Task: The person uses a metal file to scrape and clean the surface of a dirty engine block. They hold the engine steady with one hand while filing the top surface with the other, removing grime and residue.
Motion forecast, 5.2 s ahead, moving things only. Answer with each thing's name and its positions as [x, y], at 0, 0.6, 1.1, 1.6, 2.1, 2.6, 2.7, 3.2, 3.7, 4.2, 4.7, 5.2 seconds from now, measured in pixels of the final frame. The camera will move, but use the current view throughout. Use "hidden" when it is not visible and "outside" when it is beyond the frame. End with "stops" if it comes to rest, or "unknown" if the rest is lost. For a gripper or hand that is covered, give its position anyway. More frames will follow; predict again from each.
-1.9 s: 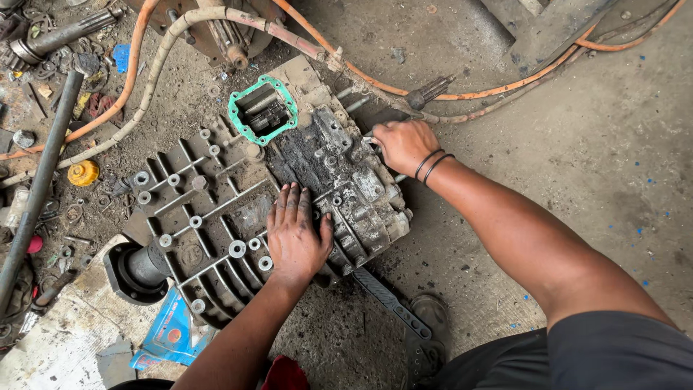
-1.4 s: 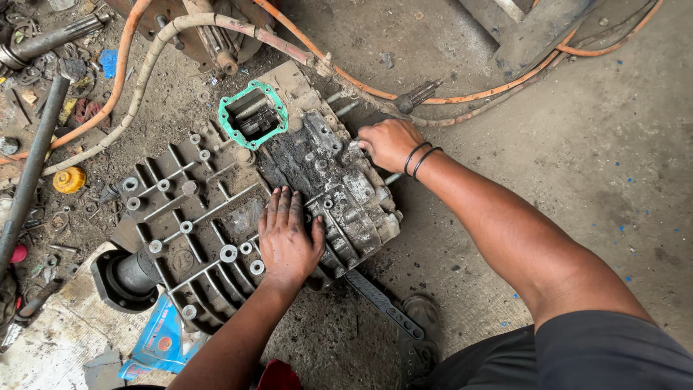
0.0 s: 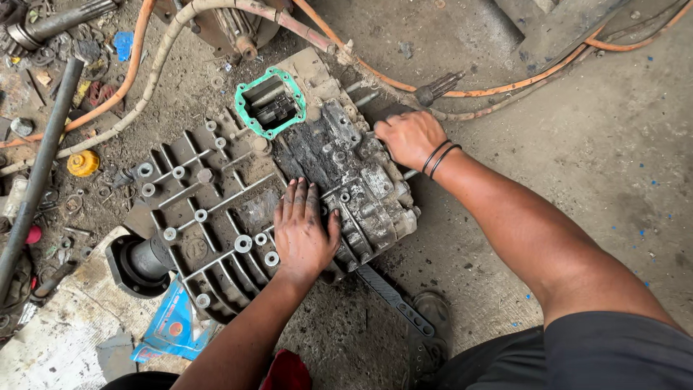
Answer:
long metal file: [377, 134] [380, 139] [378, 136] [390, 126] [375, 134] [373, 134] [376, 134] [374, 135] [378, 131] [371, 138] [378, 127] [374, 133]

